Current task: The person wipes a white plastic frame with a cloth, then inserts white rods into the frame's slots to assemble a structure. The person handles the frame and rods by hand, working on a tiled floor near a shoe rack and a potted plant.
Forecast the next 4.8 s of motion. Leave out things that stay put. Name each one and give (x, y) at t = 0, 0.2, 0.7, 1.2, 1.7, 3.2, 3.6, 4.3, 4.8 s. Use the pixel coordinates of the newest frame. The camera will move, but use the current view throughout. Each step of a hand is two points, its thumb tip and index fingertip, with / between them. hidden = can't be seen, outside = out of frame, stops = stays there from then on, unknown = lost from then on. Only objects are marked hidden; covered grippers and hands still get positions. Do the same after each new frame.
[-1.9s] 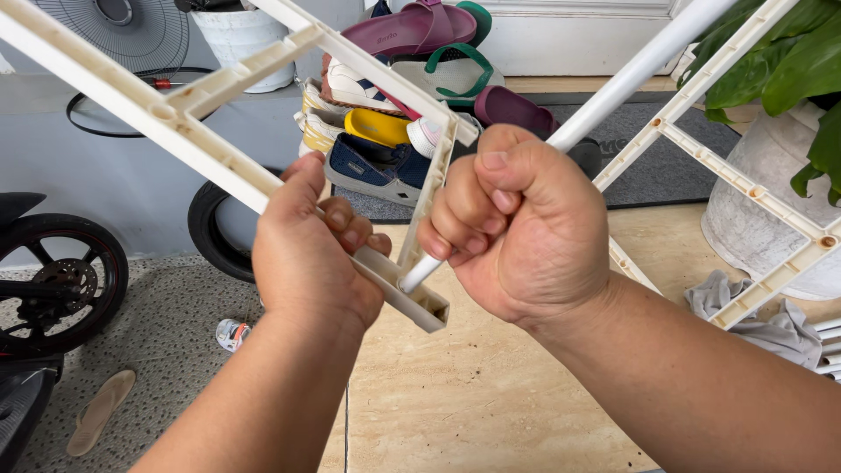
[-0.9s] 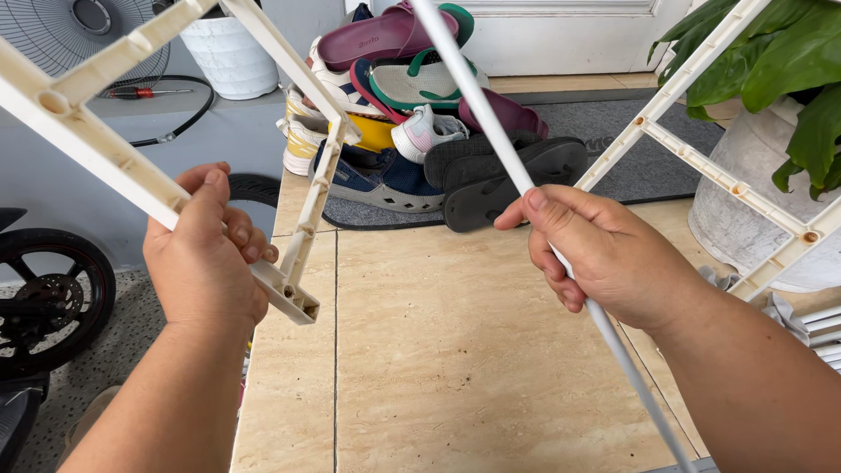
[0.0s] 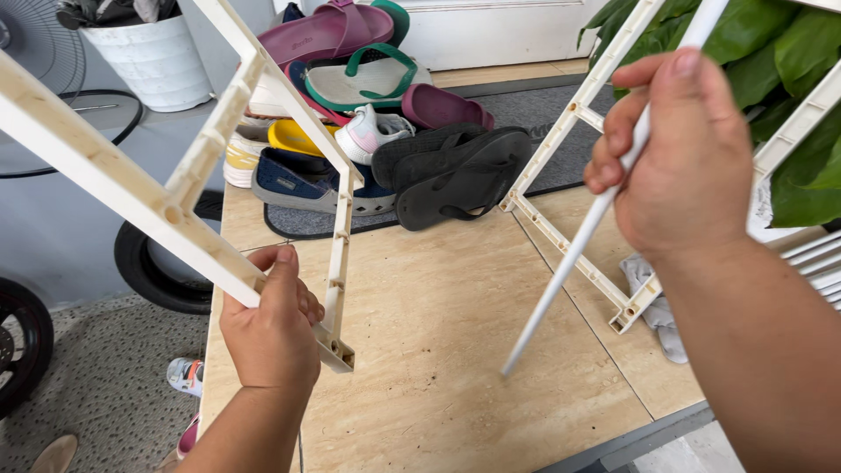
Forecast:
white plastic ladder-shaped frame: (217, 131) (259, 141) (262, 152) (145, 189) outside (113, 242) (114, 243) (144, 231) (127, 241)
white rod: (620, 173) (627, 169) (578, 228) (487, 304) (396, 293) (444, 290) (445, 290) (450, 287) (445, 294)
left hand: (288, 252)/(290, 251) (317, 258)/(318, 260) (307, 269)/(307, 270) (184, 321)/(185, 322) (9, 365)/(16, 390) (194, 355)/(194, 367) (232, 394)/(218, 351) (228, 400)/(224, 354) (224, 405)/(225, 361)
right hand: (685, 57)/(629, 87) (621, 155)/(595, 154) (569, 252)/(557, 229) (488, 315)/(477, 299) (401, 301)/(397, 291) (481, 284)/(471, 282) (481, 284)/(470, 281) (490, 294)/(483, 264) (568, 314)/(617, 303)

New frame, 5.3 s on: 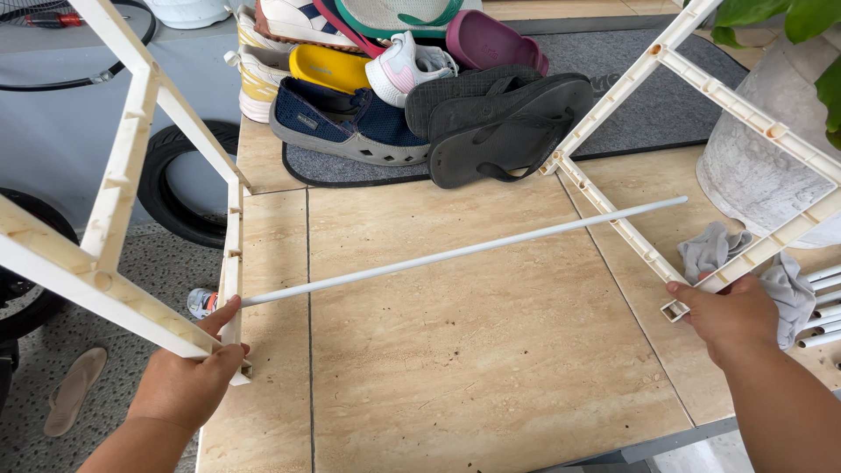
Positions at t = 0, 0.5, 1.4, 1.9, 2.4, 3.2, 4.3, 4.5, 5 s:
white plastic ladder-shaped frame: (749, 116) (768, 123) (784, 105) (781, 99) (762, 104) (771, 102) (772, 109) stops
white rod: (470, 248) (473, 258) (462, 265) stops
right hand: (671, 285)/(701, 284) (695, 287)/(733, 290) (725, 281)/(735, 290) (724, 285)/(733, 291) (742, 268)/(743, 284) (735, 264)/(748, 284) (730, 261)/(748, 296) (731, 259)/(748, 296) (689, 286)/(713, 324)

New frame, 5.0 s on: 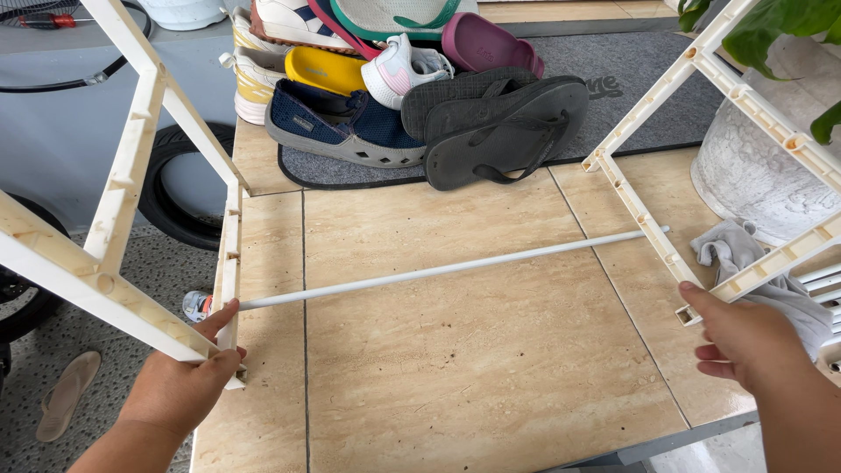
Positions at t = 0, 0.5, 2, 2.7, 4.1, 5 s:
white plastic ladder-shaped frame: (129, 171) (123, 179) (47, 205) (54, 210) (96, 203) (138, 189)
white plastic ladder-shaped frame: (769, 116) (768, 109) (768, 109) (768, 109) (760, 101) (779, 109)
white rod: (457, 267) (459, 269) (444, 294) (448, 295) (459, 292) (476, 285)
left hand: (239, 353)/(239, 310) (235, 361)/(232, 316) (177, 390)/(178, 343) (180, 398)/(187, 352) (210, 382)/(214, 339) (225, 375)/(229, 326)
right hand: (685, 286)/(708, 323) (567, 269)/(558, 246) (545, 285)/(543, 278) (542, 287)/(542, 281) (676, 259)/(691, 227) (775, 263)/(768, 270)

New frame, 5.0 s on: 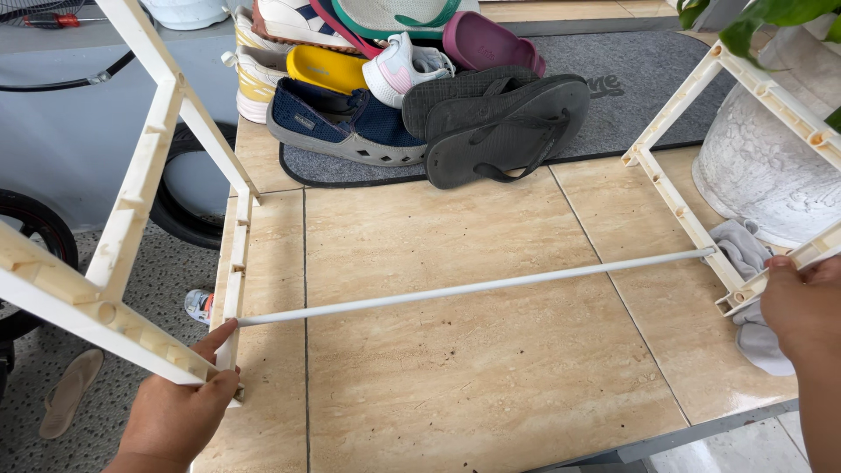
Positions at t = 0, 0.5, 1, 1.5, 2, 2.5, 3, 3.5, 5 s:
white plastic ladder-shaped frame: (137, 191) (155, 167) (142, 173) (146, 173) (110, 181) (104, 186) (87, 191) (90, 181) (142, 105)
white plastic ladder-shaped frame: (786, 105) (783, 101) (771, 123) (797, 105) (792, 106) (791, 118) (787, 118) (793, 120) (830, 160)
white rod: (478, 285) (488, 275) (486, 276) (480, 279) (474, 280) (465, 285) (462, 287) (454, 286) (456, 273)
left hand: (226, 377)/(230, 327) (247, 356)/(245, 307) (247, 361)/(242, 309) (236, 364)/(230, 313) (235, 364)/(228, 317) (219, 376)/(214, 325) (219, 381)/(208, 326) (220, 376)/(195, 316) (222, 312)/(214, 258)
right hand: (781, 261)/(774, 268) (782, 250)/(773, 258) (764, 254)/(754, 266) (780, 254)/(767, 261) (783, 253)/(766, 258) (773, 260)/(755, 269) (772, 255)/(749, 272) (761, 271)/(746, 284) (770, 325)/(753, 335)

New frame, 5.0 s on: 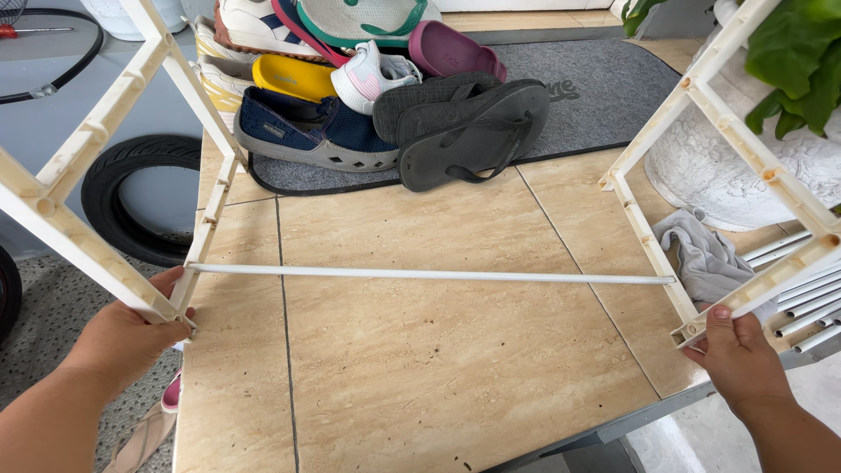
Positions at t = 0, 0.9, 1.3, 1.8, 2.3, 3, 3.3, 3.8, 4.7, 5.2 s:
white plastic ladder-shaped frame: (103, 118) (86, 134) (83, 135) (74, 133) (88, 131) (115, 124) (107, 126) (95, 124) (231, 94) (428, 229)
white plastic ladder-shaped frame: (756, 155) (762, 164) (749, 164) (729, 167) (759, 162) (759, 146) (757, 147) (751, 149) (778, 154) (761, 154)
white rod: (431, 275) (427, 283) (425, 283) (425, 283) (429, 282) (433, 270) (431, 270) (431, 271) (429, 276) (420, 292)
left hand: (194, 327)/(184, 273) (187, 343)/(171, 293) (189, 343)/(161, 290) (189, 343)/(148, 285) (191, 340)/(177, 290) (204, 333)/(179, 280) (204, 337)/(161, 274) (205, 329)/(137, 272) (177, 328)/(164, 275) (182, 344)/(203, 315)
right hand: (718, 306)/(706, 317) (722, 316)/(705, 324) (717, 318)/(702, 325) (710, 319)/(700, 324) (718, 316)/(702, 326) (725, 289)/(708, 305) (726, 289)/(709, 307) (719, 293)/(710, 309) (724, 304)/(702, 320) (719, 301)/(696, 317)

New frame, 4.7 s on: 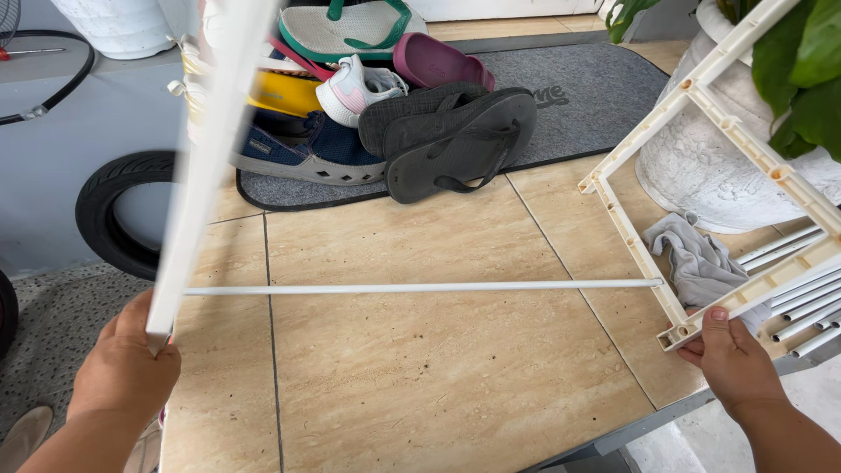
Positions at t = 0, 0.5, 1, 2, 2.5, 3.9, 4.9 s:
white plastic ladder-shaped frame: (217, 112) (419, 240) (401, 272) stops
white plastic ladder-shaped frame: (762, 155) (746, 156) (709, 157) (370, 260) (362, 279) stops
white rod: (420, 286) (409, 305) stops
left hand: (166, 348)/(153, 294) (172, 364)/(193, 334) (332, 383)/(323, 311) (363, 388)/(324, 336) (492, 430)/(492, 404) (492, 418)/(498, 400) outside/(602, 458)
right hand: (715, 306)/(695, 322) (709, 304)/(688, 320) (688, 308)/(679, 314) (638, 346)/(670, 327) (684, 362)/(700, 348) outside outside/(506, 451)

